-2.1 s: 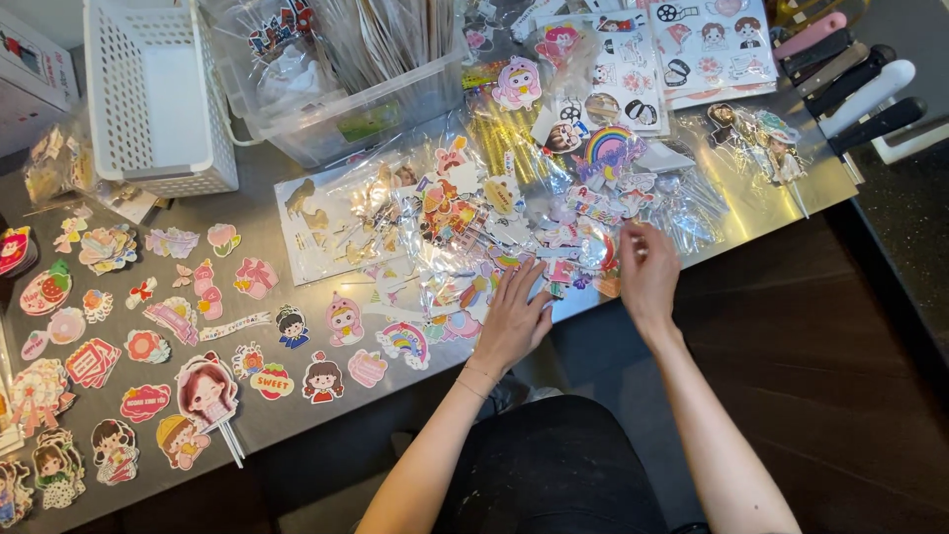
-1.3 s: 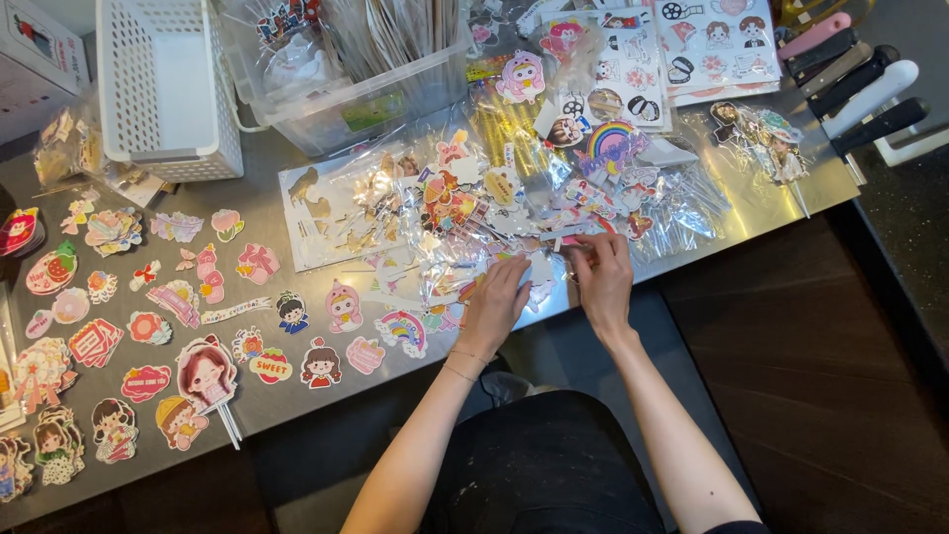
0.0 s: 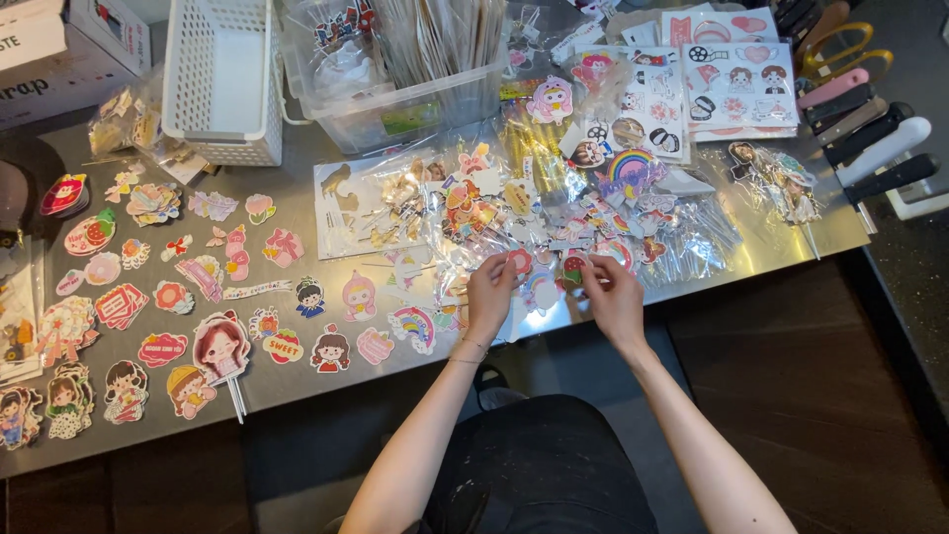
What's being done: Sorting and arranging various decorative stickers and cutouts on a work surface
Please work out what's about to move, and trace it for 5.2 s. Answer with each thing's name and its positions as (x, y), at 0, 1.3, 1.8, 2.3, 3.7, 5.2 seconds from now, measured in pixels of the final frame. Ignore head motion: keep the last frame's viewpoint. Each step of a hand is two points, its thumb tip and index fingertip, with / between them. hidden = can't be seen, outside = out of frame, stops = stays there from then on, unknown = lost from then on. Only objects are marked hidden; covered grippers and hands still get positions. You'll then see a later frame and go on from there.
red strawberry cutout with green leaves: (574, 267) (27, 453) (154, 358) (92, 375) (157, 343) (215, 277)
pink cupcake cutout: hidden (263, 222) (303, 245) (153, 263) (364, 336) (310, 354)
left hand: (513, 262)/(515, 255) (11, 464)/(16, 461) (167, 354)/(168, 347) (98, 372)/(101, 368) (148, 350)/(148, 348) (165, 208)/(150, 201)
right hand: (582, 267)/(582, 259) (267, 219)/(275, 225) (312, 246)/(324, 241) (155, 261)/(170, 254) (368, 337)/(382, 331) (256, 277)/(276, 270)

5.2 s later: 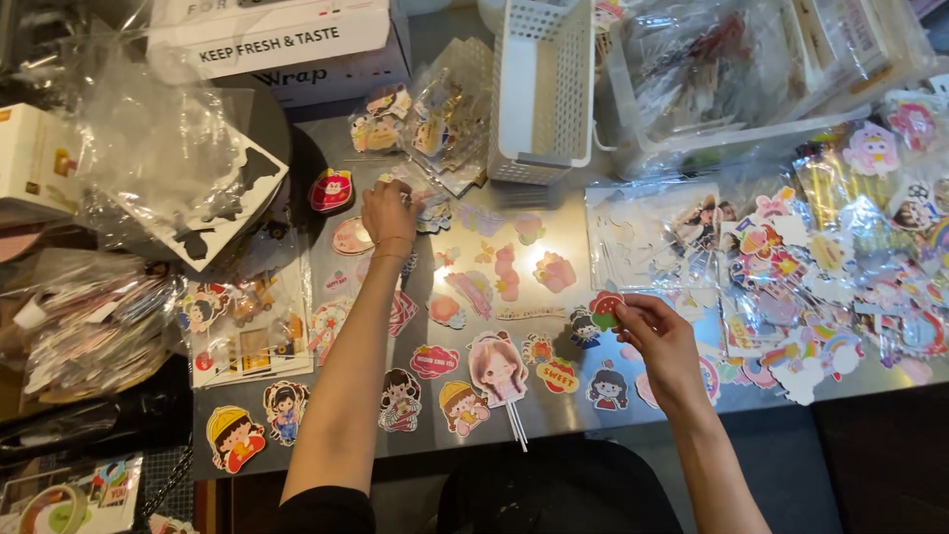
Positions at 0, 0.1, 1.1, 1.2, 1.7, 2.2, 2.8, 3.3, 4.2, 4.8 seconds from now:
red strawberry cutout with green leaves: (605, 310) (606, 307) (590, 325) (585, 326) (584, 320) (462, 336) (368, 227) (378, 237) stops
round red and pink flower cutout: hidden hidden (410, 377) (402, 342) (450, 312) stops
left hand: (419, 205)/(407, 196) (415, 206)/(405, 197) (404, 386)/(385, 376) (422, 341)/(418, 337) (444, 305)/(438, 301) (471, 336)/(462, 331) (362, 223)/(354, 218) (476, 223)/(476, 218) (749, 322)/(746, 305) (745, 327)/(733, 308)
right hand: (619, 309)/(620, 300) (619, 306)/(620, 296) (598, 325)/(597, 311) (592, 325)/(591, 310) (592, 322)/(591, 309) (478, 337)/(475, 325) (530, 293)/(527, 284) (598, 272)/(589, 262) (886, 312)/(883, 303) (871, 264)/(937, 229)

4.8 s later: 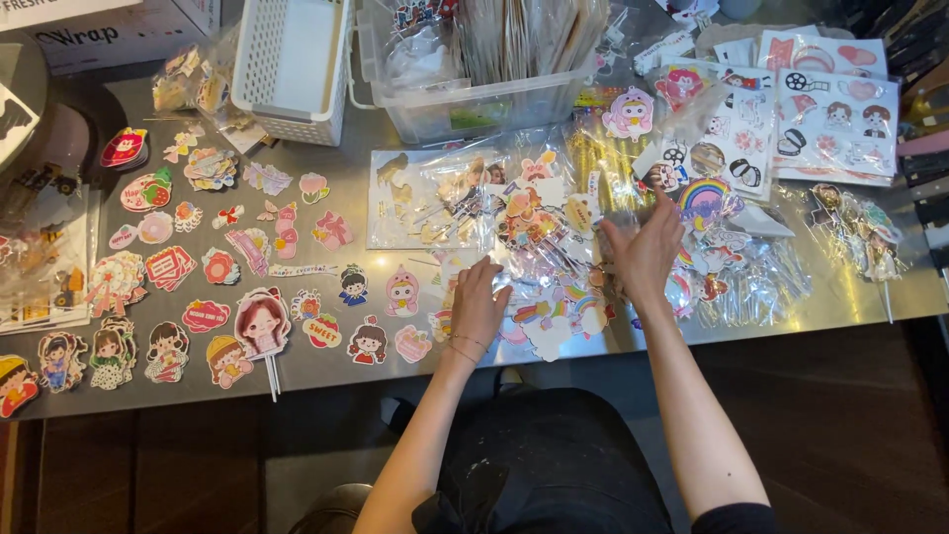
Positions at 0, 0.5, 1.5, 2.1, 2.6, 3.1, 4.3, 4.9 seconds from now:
small clear plastic bag: (641, 200) (662, 171) (261, 343) (98, 485) (97, 492) (80, 478) (140, 441) (184, 490)
yellow cutout with lettering: hidden (631, 172) (222, 351) (59, 468) outside (46, 471) (110, 383) (191, 395)
narrow white text banner cutout: hidden hidden (209, 324) (4, 478) outside outside (68, 384) (161, 382)
left hand: (507, 288)/(501, 269) (552, 267)/(546, 258) (240, 353)/(236, 348) (64, 481)/(81, 462) outside/(22, 498) (46, 487)/(72, 471) (14, 461)/(42, 442) (217, 407)/(193, 442)
right hand: (607, 224)/(657, 188) (658, 184)/(673, 171) (283, 363)/(257, 326) (61, 433)/(67, 422) (105, 430)/(110, 426) (47, 487)/(50, 453) (112, 387)/(143, 385) (192, 405)/(215, 400)

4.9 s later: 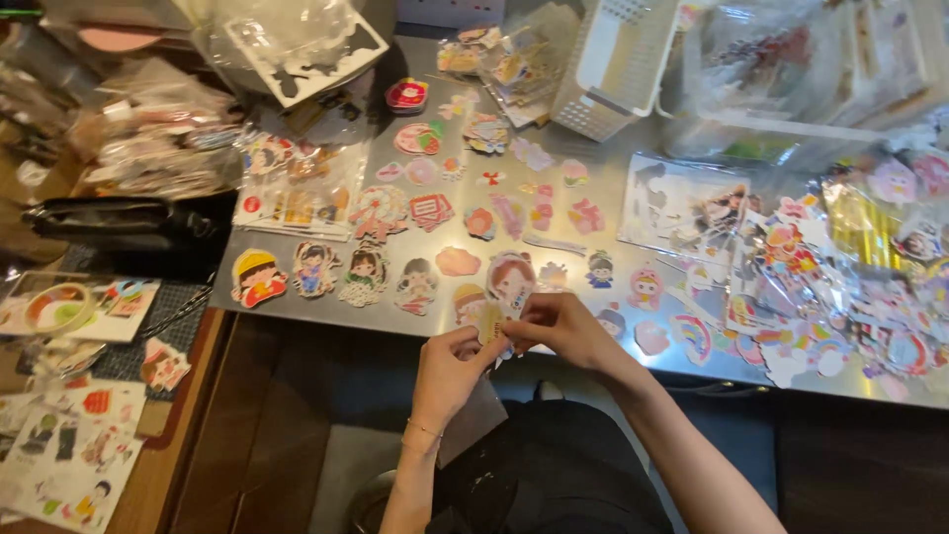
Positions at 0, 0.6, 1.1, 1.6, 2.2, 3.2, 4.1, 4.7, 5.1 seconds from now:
small clear plastic bag: (474, 408) (544, 383) (525, 379) (525, 382) (516, 374) (487, 364) (466, 331) (487, 355) (421, 363)
yellow cutout with lettering: (491, 322) (546, 299) (492, 304) (489, 303) (481, 294) (495, 276) (675, 257) (662, 286) (530, 179)
narrow white text banner cutout: (520, 300) (577, 267) (538, 242) (535, 240) (538, 242) (554, 241) stops
white-backed scalloped cutout: hidden hidden hidden hidden hidden (464, 280) (466, 252) (492, 276) (399, 284)
left hand: (504, 341)/(478, 367) (563, 313)/(549, 333) (515, 302)/(515, 323) (512, 300)/(510, 314) (505, 295)/(502, 309) (484, 279)/(483, 297) (464, 265)/(463, 267) (496, 283)/(493, 291) (405, 298)/(402, 301)
right hand: (505, 330)/(517, 332) (576, 270)/(569, 278) (545, 241)/(551, 231) (545, 239)/(555, 232) (555, 243)/(548, 228) (494, 271)/(493, 270) (682, 273)/(691, 267) (673, 298)/(679, 296) (547, 183)/(553, 177)

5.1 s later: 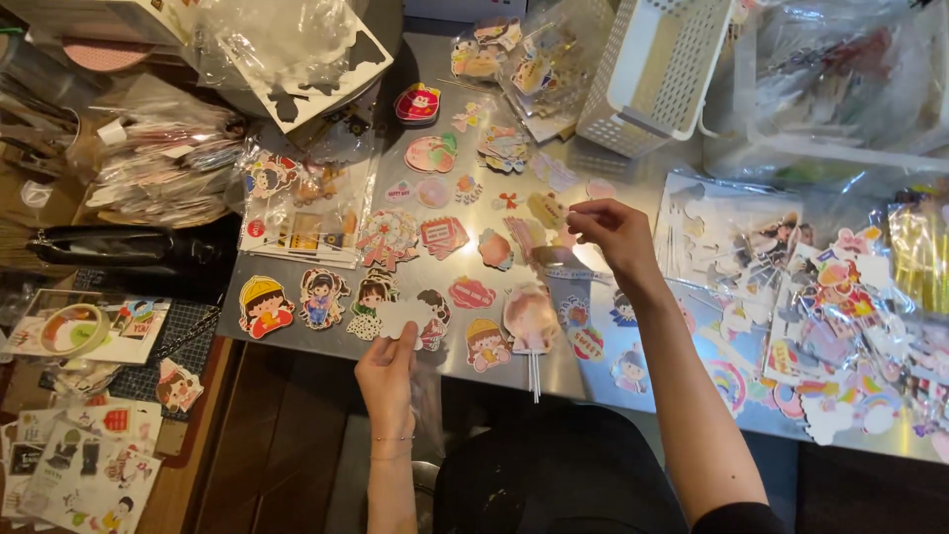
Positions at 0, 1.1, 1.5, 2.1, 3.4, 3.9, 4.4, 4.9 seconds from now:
small clear plastic bag: (426, 403) (447, 388) (429, 395) (436, 401) (407, 491) (396, 493) (386, 494) (414, 477)
yellow cutout with lettering: (547, 211) (610, 259) (635, 247) (589, 252) (389, 381) (397, 429) (414, 380) (430, 353)
white-backed scalloped cutout: (403, 317) (426, 297) (405, 310) (404, 314) (359, 409) (361, 482) (328, 428) (349, 406)
left hand: (409, 333)/(407, 335) (431, 315)/(429, 315) (413, 322)/(409, 320) (410, 328)/(407, 326) (362, 423)/(369, 418) (339, 489)/(360, 481) (343, 438)/(333, 444) (359, 413)/(357, 413)
right hand: (567, 218)/(574, 208) (633, 265)/(639, 257) (660, 262)/(664, 253) (612, 258)/(611, 250) (401, 378)/(403, 366) (404, 415)/(394, 411) (433, 382)/(432, 353) (449, 359)/(452, 336)

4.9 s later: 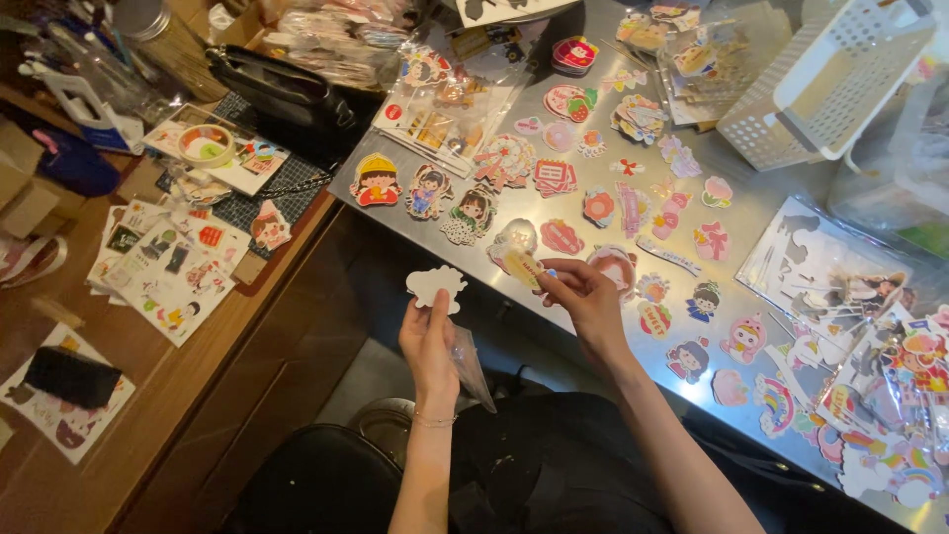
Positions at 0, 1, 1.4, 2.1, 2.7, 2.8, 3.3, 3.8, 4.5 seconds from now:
small clear plastic bag: (470, 368) (500, 339) (511, 333) (520, 346) (585, 364) (575, 362) (543, 351) (510, 352) (495, 337)
yellow cutout with lettering: (522, 268) (698, 263) (742, 270) (753, 312) (845, 388) (844, 389) (801, 342) (634, 254) (622, 212)
white-backed scalloped cutout: (436, 286) (480, 250) (500, 249) (508, 261) (599, 280) (589, 276) (550, 269) (493, 268) (469, 265)
left hand: (443, 295)/(439, 296) (488, 263)/(483, 263) (503, 258)/(497, 261) (515, 267)/(509, 270) (606, 282)/(598, 287) (591, 286)/(583, 293) (553, 278)/(547, 285) (496, 279)/(493, 283) (470, 272)/(471, 272)
right hand: (540, 278)/(545, 262) (716, 287)/(722, 280) (761, 295)/(768, 292) (769, 331)/(779, 326) (857, 418)/(868, 418) (852, 418)/(866, 418) (809, 370)/(824, 367) (656, 270)/(664, 260) (645, 227)/(646, 220)

